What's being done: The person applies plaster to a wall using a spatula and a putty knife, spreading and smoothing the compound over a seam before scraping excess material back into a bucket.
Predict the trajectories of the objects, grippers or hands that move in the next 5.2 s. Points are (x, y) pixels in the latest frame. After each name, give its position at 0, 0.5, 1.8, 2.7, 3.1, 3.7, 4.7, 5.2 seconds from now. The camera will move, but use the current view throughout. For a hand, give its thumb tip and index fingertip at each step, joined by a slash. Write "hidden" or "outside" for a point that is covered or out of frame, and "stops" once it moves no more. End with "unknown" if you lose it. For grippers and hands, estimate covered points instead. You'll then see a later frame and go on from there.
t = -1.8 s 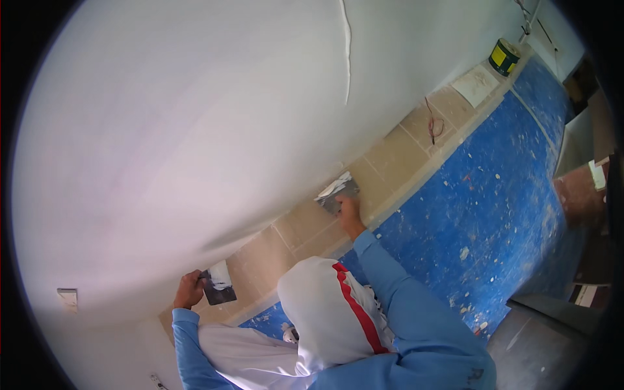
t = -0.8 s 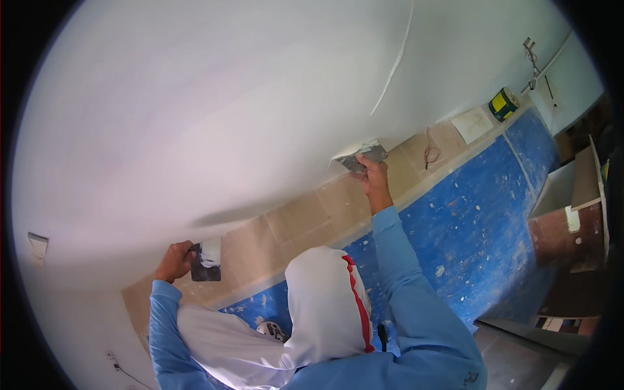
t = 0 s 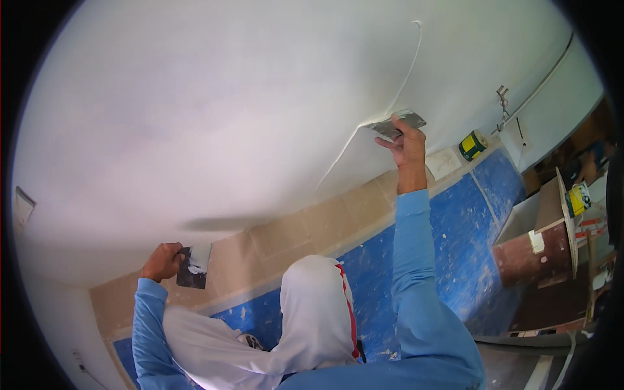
wide gray metal plaster spatula: (395, 125) (424, 76) (328, 201) (318, 216) (315, 209) (346, 166) (406, 69) (424, 7)
right hand: (394, 116)/(394, 116) (423, 63)/(420, 65) (323, 204)/(322, 202) (320, 217)/(319, 212) (315, 207)/(314, 201) (347, 160)/(348, 158) (412, 48)/(405, 57) outside

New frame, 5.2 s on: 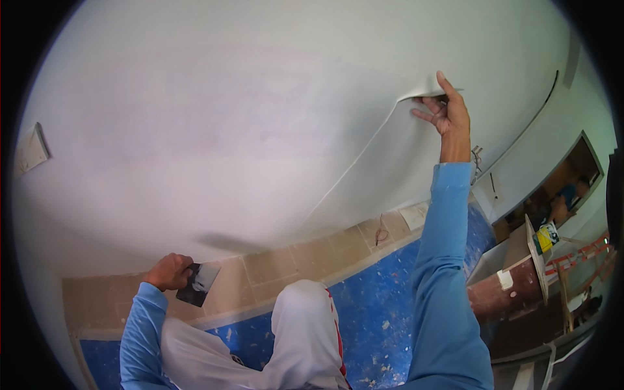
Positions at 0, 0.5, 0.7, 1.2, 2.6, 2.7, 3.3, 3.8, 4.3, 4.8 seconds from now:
dark square metal putty scraper: (197, 285) (220, 275) (243, 258) (491, 197) (556, 197) (555, 200) (555, 216) (551, 214) (552, 222) (553, 228)
wide gray metal plaster spatula: (429, 94) (390, 63) (344, 151) (518, 193) (561, 247) (560, 250) (563, 246) (559, 249) hidden hidden
long wooden stirring stick: hidden hidden hidden (568, 244) (568, 244) (568, 244) (572, 241) (570, 243) (591, 222) (592, 219)
left hand: (189, 273)/(187, 269) (206, 266)/(204, 262) (218, 247)/(224, 247) (477, 181)/(468, 179) (552, 188)/(551, 191) (553, 192)/(552, 195) (555, 211)/(553, 213) (550, 209)/(549, 212) (550, 218)/(549, 220) (551, 222)/(550, 224)
right hand: (436, 74)/(429, 83) (384, 65)/(383, 65) (354, 169)/(350, 155) (521, 225)/(517, 166) (565, 250)/(564, 250) (562, 250)/(561, 250) (564, 239)/(562, 242) (559, 244)/(558, 245) (585, 230)/(582, 234) (585, 234)/(583, 236)

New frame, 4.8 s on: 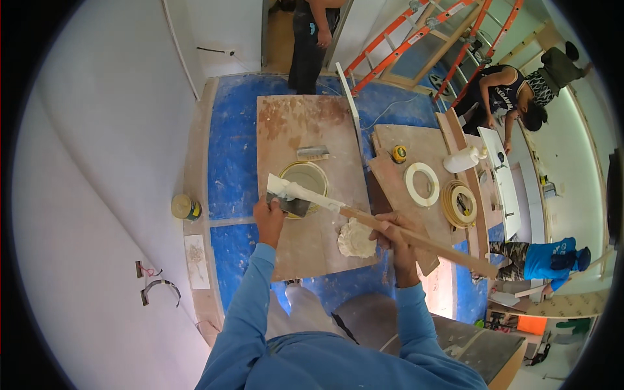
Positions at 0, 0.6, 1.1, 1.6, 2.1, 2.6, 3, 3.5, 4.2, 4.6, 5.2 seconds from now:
dark square metal putty scraper: (289, 198) (297, 201) (308, 212) (301, 212) (297, 181) (285, 194) (275, 191) (278, 191) (273, 182) (297, 185) (281, 177)
wide gray metal plaster spatula: hidden (368, 300) (347, 299) (340, 231) (366, 283) (328, 254) (342, 166) (312, 201) (320, 164) (320, 181) (323, 184)
long wooden stirring stick: (390, 228) (379, 258) (349, 261) (354, 189) (368, 194) (368, 194) (364, 139) (361, 147) stops
left hand: (274, 199)/(278, 198) (281, 205)/(283, 199) (289, 210)/(291, 205) (283, 204)/(286, 200) (271, 195)/(283, 184) (266, 211)/(269, 201) (259, 205)/(259, 196) (264, 205)/(262, 194) (261, 187)/(263, 182) (282, 186)/(285, 179) (261, 178)/(262, 171)
right hand: (385, 224)/(379, 221) (366, 248)/(369, 234) (340, 246)/(347, 228) (331, 192)/(337, 189) (371, 260)/(353, 281) (339, 257)/(337, 250) (349, 161)/(342, 155) (318, 204)/(316, 195) (329, 178)/(326, 163) (335, 194)/(318, 176) (341, 199)/(325, 182)

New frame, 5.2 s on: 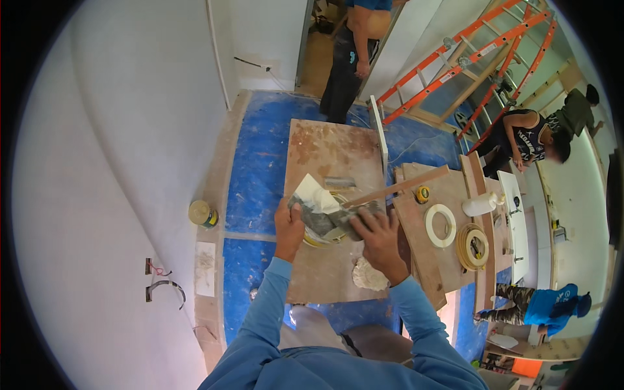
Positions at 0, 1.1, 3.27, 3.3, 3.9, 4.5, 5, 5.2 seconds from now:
dark square metal putty scraper: (315, 207) (255, 275) hidden hidden hidden outside outside outside
wide gray metal plaster spatula: (355, 220) (357, 228) hidden hidden hidden hidden outside outside
left hand: (296, 205)/(297, 198) (233, 283)/(239, 276) unknown
right hand: (370, 236)/(358, 220) (359, 222)/(358, 221) unknown

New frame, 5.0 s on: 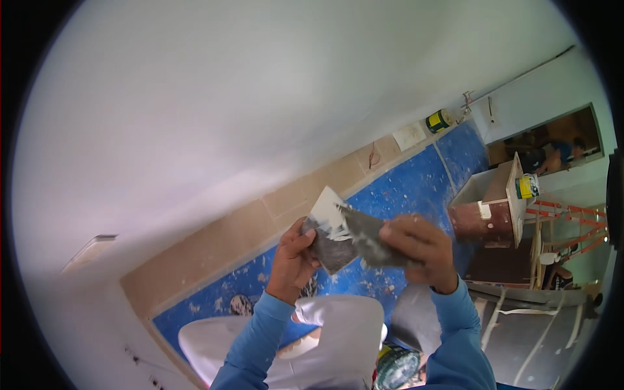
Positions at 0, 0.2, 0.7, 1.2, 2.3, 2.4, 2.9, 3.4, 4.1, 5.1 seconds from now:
dark square metal putty scraper: (329, 232) (319, 218) (299, 238) (279, 224) (251, 231) (241, 222) (155, 269) (149, 283) (192, 266) (214, 263)
wide gray metal plaster spatula: (373, 238) (350, 237) (324, 195) (315, 213) (304, 210) (327, 199) (304, 192) (295, 184) (318, 166) (377, 119)
left hand: (310, 230)/(317, 214) (312, 219)/(318, 205) (278, 233)/(284, 221) (259, 224)/(264, 219) (239, 231)/(242, 223) (229, 230)/(228, 221) (155, 283)/(152, 275) (151, 300)/(147, 290) (186, 279)/(179, 263) (199, 276)/(196, 259)
right hand: (391, 252)/(385, 226) (357, 252)/(353, 233) (337, 212)/(326, 202) (317, 206)/(313, 204) (319, 218)/(316, 198) (337, 208)/(335, 190) (307, 194)/(306, 190) (297, 184)/(297, 181) (320, 164)/(322, 159) (382, 114)/(383, 109)

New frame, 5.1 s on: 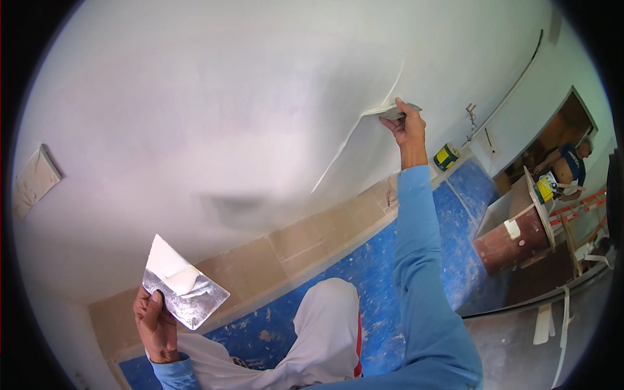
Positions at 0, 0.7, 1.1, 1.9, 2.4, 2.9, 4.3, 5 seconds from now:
dark square metal putty scraper: (181, 284) (197, 285) (211, 271) (243, 228) (215, 213) (234, 250) (109, 287) (137, 289)
wide gray metal plaster spatula: (392, 111) (416, 58) (420, 28) (279, 224) (309, 211) (330, 219) (298, 231) (329, 188)
left hand: (155, 294)/(157, 272) (165, 291)/(168, 268) (179, 270)/(188, 249) (218, 233)/(224, 220) (198, 235)/(200, 217) (209, 254)/(209, 240) (98, 304)/(97, 295) (118, 303)/(116, 287)
right hand: (396, 100)/(395, 101) (421, 43)/(421, 50) (419, 11)/(423, 17) (280, 238)/(261, 208) (320, 207)/(307, 195) (340, 228)/(334, 203) (296, 228)/(295, 226) (329, 182)/(331, 180)

